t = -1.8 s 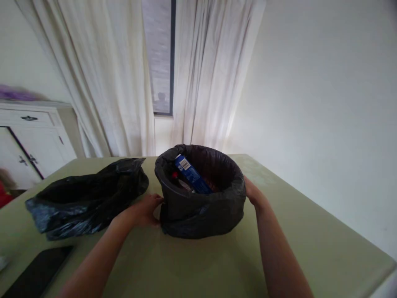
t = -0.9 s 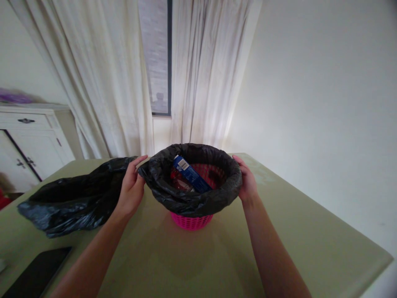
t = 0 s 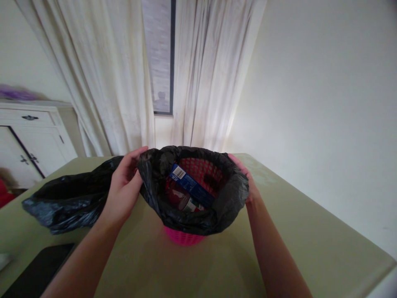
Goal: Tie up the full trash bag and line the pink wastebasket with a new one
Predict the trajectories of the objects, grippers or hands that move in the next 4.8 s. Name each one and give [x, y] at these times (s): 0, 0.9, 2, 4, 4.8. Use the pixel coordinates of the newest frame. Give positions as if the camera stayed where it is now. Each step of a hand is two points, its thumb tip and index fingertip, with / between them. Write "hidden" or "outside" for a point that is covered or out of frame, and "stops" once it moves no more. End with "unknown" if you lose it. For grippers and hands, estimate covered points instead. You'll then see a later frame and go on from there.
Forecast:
full black trash bag: [194, 190] [188, 189] [179, 195] [169, 197] [164, 197]
pink plastic wastebasket: [186, 228] [185, 228] [174, 242] stops
left hand: [151, 162]/[148, 150] [166, 193]/[158, 149] [147, 172]/[140, 143] [129, 167]/[136, 150] [127, 157]/[116, 139]
right hand: [228, 172]/[228, 155] [228, 167]/[223, 165] [222, 171]/[219, 160] [219, 206]/[211, 175] [220, 226]/[211, 178]

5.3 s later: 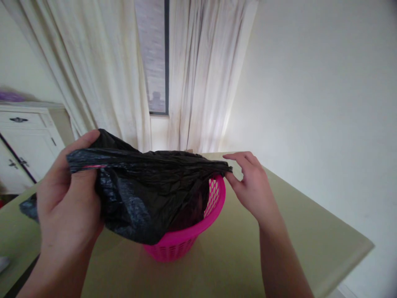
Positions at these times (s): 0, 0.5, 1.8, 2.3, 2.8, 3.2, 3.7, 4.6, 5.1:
full black trash bag: [154, 190] [164, 186] [139, 197] [126, 184] [133, 180] [133, 200] [154, 188] [151, 192] [151, 205]
right hand: [225, 169]/[220, 158] [183, 133]/[176, 137] [177, 121]/[166, 104] [222, 143]/[207, 112] [124, 164]/[118, 174] [181, 188]/[164, 155] [218, 99]/[204, 75] [116, 159]/[131, 159] [131, 171]/[123, 159]

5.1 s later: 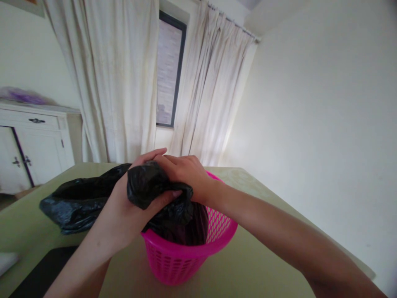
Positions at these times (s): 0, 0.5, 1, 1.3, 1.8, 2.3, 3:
full black trash bag: [174, 207] [175, 209] [179, 209] [175, 207] [175, 209] [174, 216] [172, 207]
left hand: [180, 188]/[165, 158] [167, 184]/[154, 188] [167, 195]/[166, 194] [161, 182]/[158, 179] [168, 179]/[164, 172] [167, 172]/[158, 172] [137, 156]/[136, 168]
right hand: [156, 178]/[149, 167] [158, 198]/[160, 192] [155, 175]/[165, 166] [160, 172]/[168, 185] [173, 202]/[176, 208] [167, 196]/[157, 192] [200, 203]/[205, 205]

